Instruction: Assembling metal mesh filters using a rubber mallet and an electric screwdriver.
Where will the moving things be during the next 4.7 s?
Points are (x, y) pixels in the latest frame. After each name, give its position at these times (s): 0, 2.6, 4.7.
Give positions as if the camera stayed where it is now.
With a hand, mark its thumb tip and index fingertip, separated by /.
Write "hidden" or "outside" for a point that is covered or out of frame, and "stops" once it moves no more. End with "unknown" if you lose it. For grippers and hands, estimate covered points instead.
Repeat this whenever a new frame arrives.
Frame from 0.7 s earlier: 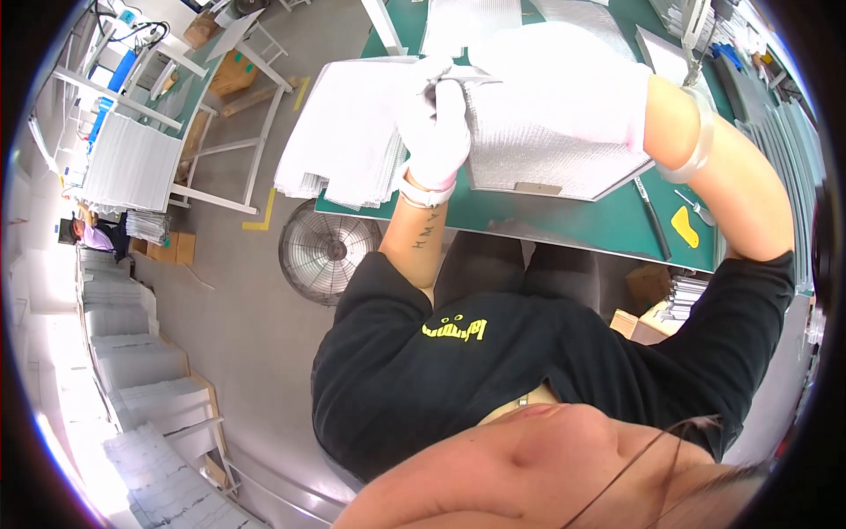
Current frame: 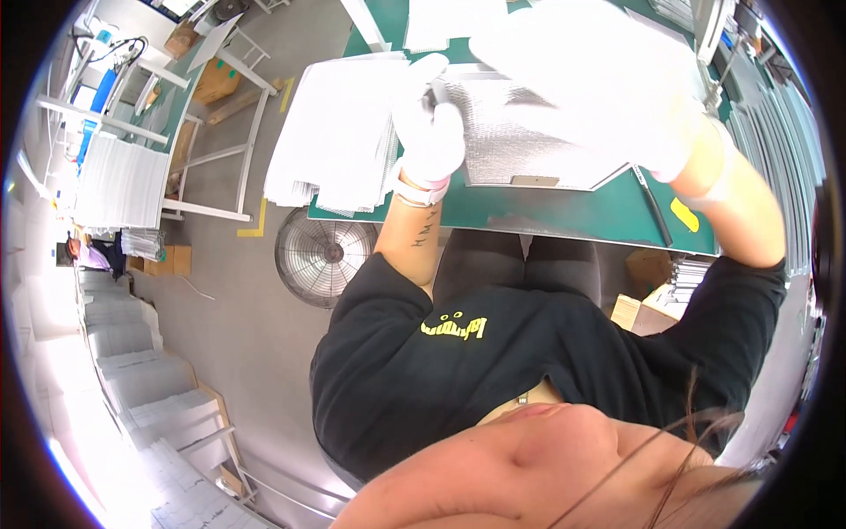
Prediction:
framed metal mesh filter: (535, 139) (534, 91) (543, 95)
left hand: (441, 92)/(440, 69) (650, 121)/(639, 124) (642, 122)/(647, 118)

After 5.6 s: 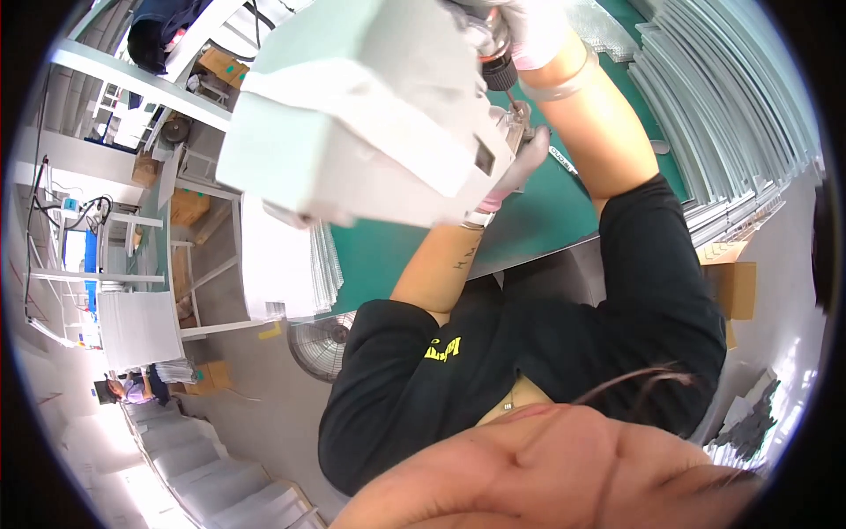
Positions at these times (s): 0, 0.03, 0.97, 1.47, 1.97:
framed metal mesh filter: hidden hidden (389, 168) (425, 241) (538, 296)
electric screwdriver with gray screw feeder: (416, 99) (405, 116) (437, 87) (450, 132) (469, 184)
left hand: (535, 119)/(530, 112) (530, 117)/(524, 110) (520, 151)/(507, 153) (453, 322)/(454, 316) (513, 270)/(495, 271)

